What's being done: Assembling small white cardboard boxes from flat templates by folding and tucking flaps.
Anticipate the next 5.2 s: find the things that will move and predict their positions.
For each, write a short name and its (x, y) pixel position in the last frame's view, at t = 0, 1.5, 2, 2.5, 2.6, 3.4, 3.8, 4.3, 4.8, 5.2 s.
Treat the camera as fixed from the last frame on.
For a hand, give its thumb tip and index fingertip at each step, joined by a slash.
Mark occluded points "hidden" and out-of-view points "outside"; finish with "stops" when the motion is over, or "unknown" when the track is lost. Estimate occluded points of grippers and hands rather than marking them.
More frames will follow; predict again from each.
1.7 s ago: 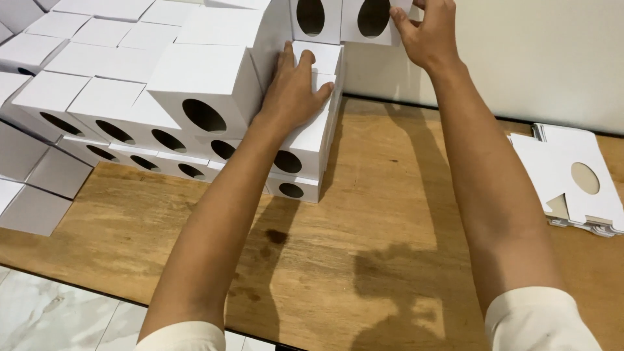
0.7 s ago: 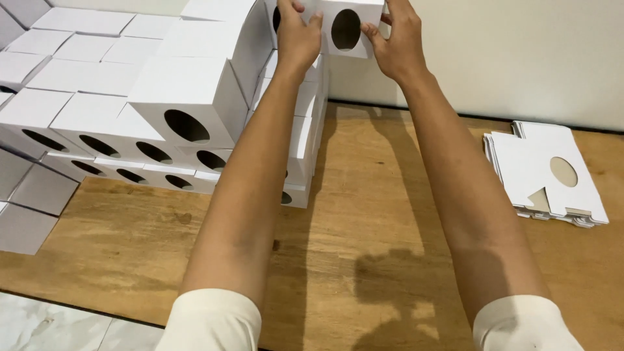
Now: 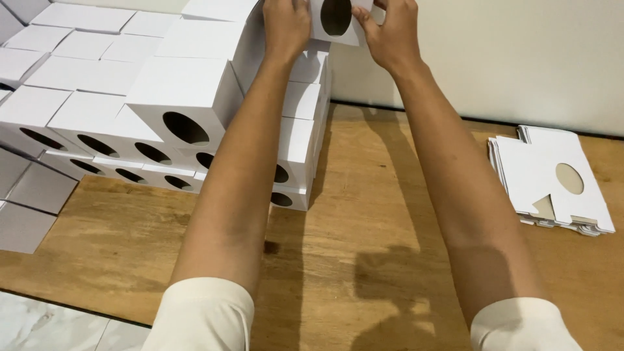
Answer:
white box with oval window: (185, 102) (107, 88) hidden hidden hidden (148, 7) stops
white box with oval window: (205, 42) (203, 72) (207, 65) (208, 64) (208, 65) (198, 72) (190, 80) (154, 39) (126, 8) (139, 3)
white box with oval window: (337, 16) (277, 13) stops
left hand: outside (155, 95)/(84, 76) (123, 10)/outside unknown
right hand: (355, 3)/outside (225, 87)/(225, 50) (221, 78)/(218, 58) (224, 84)/(223, 63) (223, 86)/(223, 63) (220, 92)/(213, 61) (215, 93)/(210, 60) (222, 121)/(203, 83) (234, 100)/(216, 65) (242, 83)/(230, 50)

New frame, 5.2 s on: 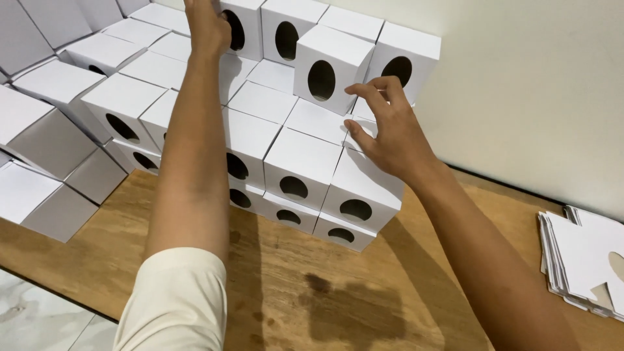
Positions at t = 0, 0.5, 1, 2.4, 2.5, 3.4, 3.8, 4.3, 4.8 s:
white box with oval window: (290, 31) (290, 31) (290, 31) (290, 31) (290, 31) (242, 33) stops
white box with oval window: (240, 24) (242, 23) (236, 15) (238, 22) (238, 22) (194, 29) stops
white box with oval window: (331, 67) (331, 67) (328, 71) (461, 75) (452, 69) (406, 70) (405, 70) (404, 70) (404, 77)
white box with oval window: (352, 23) (352, 23) (352, 23) (352, 23) (352, 23) (294, 43) stops
white box with oval window: (404, 61) (404, 61) (404, 61) (404, 61) (404, 61) (345, 54) (344, 64) stops
left hand: (207, 31)/outside (224, 28)/outside (248, 21)/outside (389, 145)/(377, 120) (388, 145)/(377, 119) stops
right hand: (350, 122)/(349, 91) (346, 119)/(346, 85) (342, 89)/(345, 58) (492, 86)/(487, 58) (481, 80)/(475, 53) (422, 86)/(429, 53) (427, 87)/(439, 49) (427, 92)/(437, 54) (446, 120)/(465, 83)

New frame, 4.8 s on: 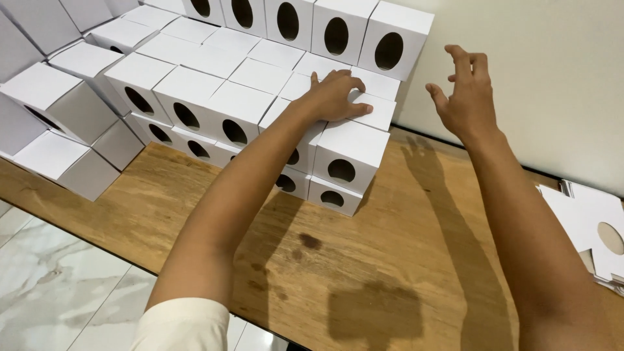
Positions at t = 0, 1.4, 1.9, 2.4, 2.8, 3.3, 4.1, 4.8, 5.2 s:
white die-cut cardboard box template: (590, 229) (590, 229) (588, 233) (588, 234) (603, 218) (566, 213) (471, 229) (476, 243) (452, 241)
left hand: (371, 109)/(363, 92) (546, 276)/(553, 251) (547, 277)/(559, 255) (546, 280)/(560, 256) (567, 266)/(564, 241) (538, 202)/(538, 183) (440, 208)/(472, 219) (465, 244)/(447, 191) (447, 219)/(436, 190)
right hand: (431, 87)/(446, 50) (553, 258)/(561, 248) (551, 260)/(560, 248) (561, 262)/(562, 260) outside (590, 279)/(599, 261) (474, 296)/(516, 243) (521, 288)/(496, 233) (497, 266)/(498, 250)

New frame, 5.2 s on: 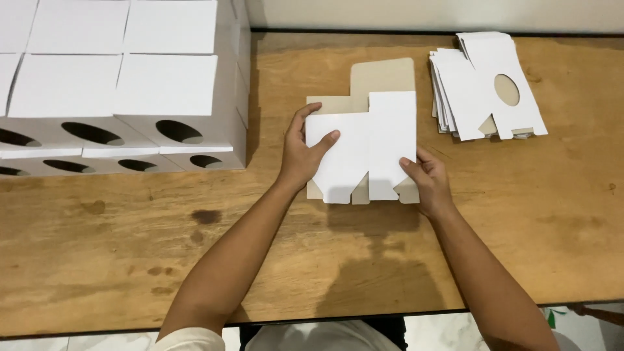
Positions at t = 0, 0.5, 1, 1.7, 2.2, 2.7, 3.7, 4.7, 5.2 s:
white die-cut cardboard box template: (363, 146) (359, 150) (352, 164) (353, 173) (340, 161) (336, 163) (331, 182) (339, 189) (338, 186)
left hand: (338, 134)/(320, 104) (335, 140)/(327, 115) (364, 182)/(370, 156) (361, 185)/(368, 165) (357, 169)/(353, 148) (351, 168)/(346, 153) (362, 186)/(361, 159) (358, 191)/(359, 162) (355, 154)/(335, 119)
right hand: (404, 160)/(403, 141) (389, 168)/(395, 144) (387, 166)/(384, 159) (395, 162)/(387, 158) (387, 179)/(380, 165) (378, 181)/(375, 167) (381, 178)/(376, 163) (390, 188)/(379, 159) (384, 196)/(382, 149)

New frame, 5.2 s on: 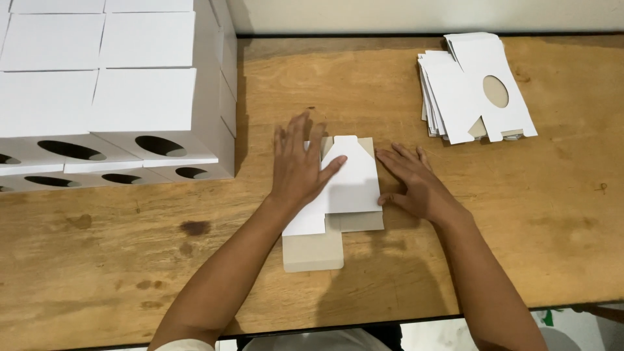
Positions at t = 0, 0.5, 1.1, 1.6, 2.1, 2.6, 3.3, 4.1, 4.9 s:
white die-cut cardboard box template: (330, 193) (334, 190) (376, 171) (366, 163) (379, 170) (351, 98) (397, 77) (365, 57) (374, 89)
left hand: (346, 160)/(325, 126) (304, 130)/(308, 121) (338, 189)/(315, 105) (286, 231)/(239, 164) (231, 193)/(324, 140) (328, 114)/(321, 72) (388, 166)/(352, 101) (344, 111)/(324, 118) (320, 117)/(299, 64)
right hand: (377, 202)/(374, 154) (363, 203)/(362, 144) (389, 231)/(436, 147) (409, 228)/(479, 177) (408, 216)/(473, 176) (406, 205)/(440, 147) (474, 141)/(493, 138) (367, 145)/(371, 95) (427, 116)/(425, 73)

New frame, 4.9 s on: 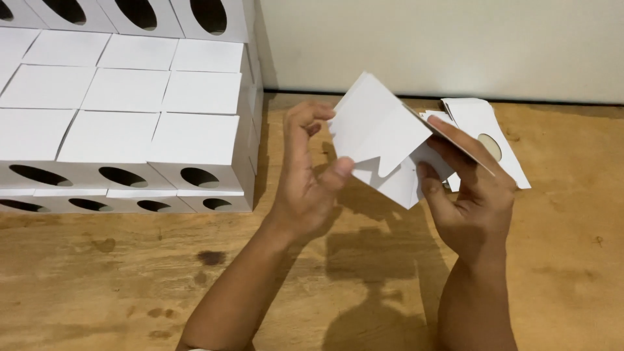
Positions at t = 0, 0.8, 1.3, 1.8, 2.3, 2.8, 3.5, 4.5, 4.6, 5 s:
white die-cut cardboard box template: (392, 141) (388, 158) (381, 137) (377, 115) (380, 117) (385, 119) (388, 129) (359, 204) (358, 203) (355, 216)
left hand: (352, 160)/(335, 120) (360, 154)/(354, 121) (352, 142)/(314, 110) (376, 167)/(337, 123) (390, 186)/(361, 149) (390, 191)/(356, 149) (399, 194)/(355, 141) (346, 244)/(344, 226) (342, 241)/(333, 235) (330, 238)/(320, 229)
right hand: (434, 165)/(432, 131) (402, 172)/(412, 185) (410, 172)/(425, 154) (437, 192)/(457, 144) (408, 178)/(438, 168) (410, 184)/(483, 144) (428, 181)/(443, 129) (368, 239)/(365, 222) (371, 237)/(370, 227) (360, 244)/(371, 219)

